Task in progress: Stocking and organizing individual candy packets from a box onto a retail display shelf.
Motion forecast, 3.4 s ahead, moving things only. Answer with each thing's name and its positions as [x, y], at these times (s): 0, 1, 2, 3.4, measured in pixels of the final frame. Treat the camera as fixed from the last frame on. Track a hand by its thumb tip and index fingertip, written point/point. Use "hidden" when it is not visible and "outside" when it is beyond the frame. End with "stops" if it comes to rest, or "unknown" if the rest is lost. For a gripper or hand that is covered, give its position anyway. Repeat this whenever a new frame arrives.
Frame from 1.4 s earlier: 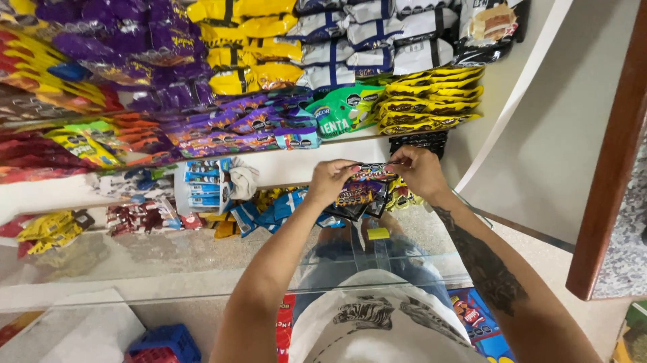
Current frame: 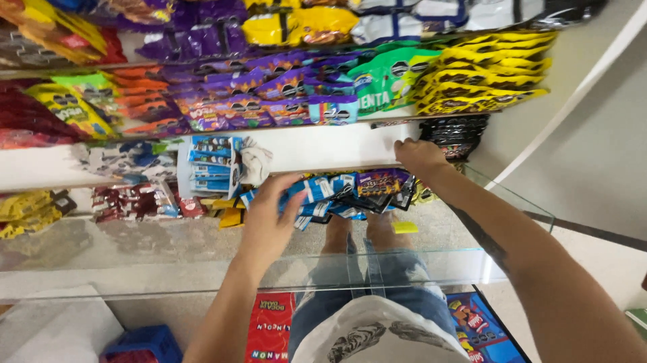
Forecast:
crumpled white cloth: [256, 161] [386, 146] [329, 137] [239, 146]
left hand: [302, 193]/[299, 177] [189, 227]/[185, 219] [185, 225]/[176, 218] [202, 218]/[199, 220]
right hand: [405, 153]/[405, 152] [399, 162]/[394, 152] [337, 137]/[347, 133] [374, 170]/[382, 170]

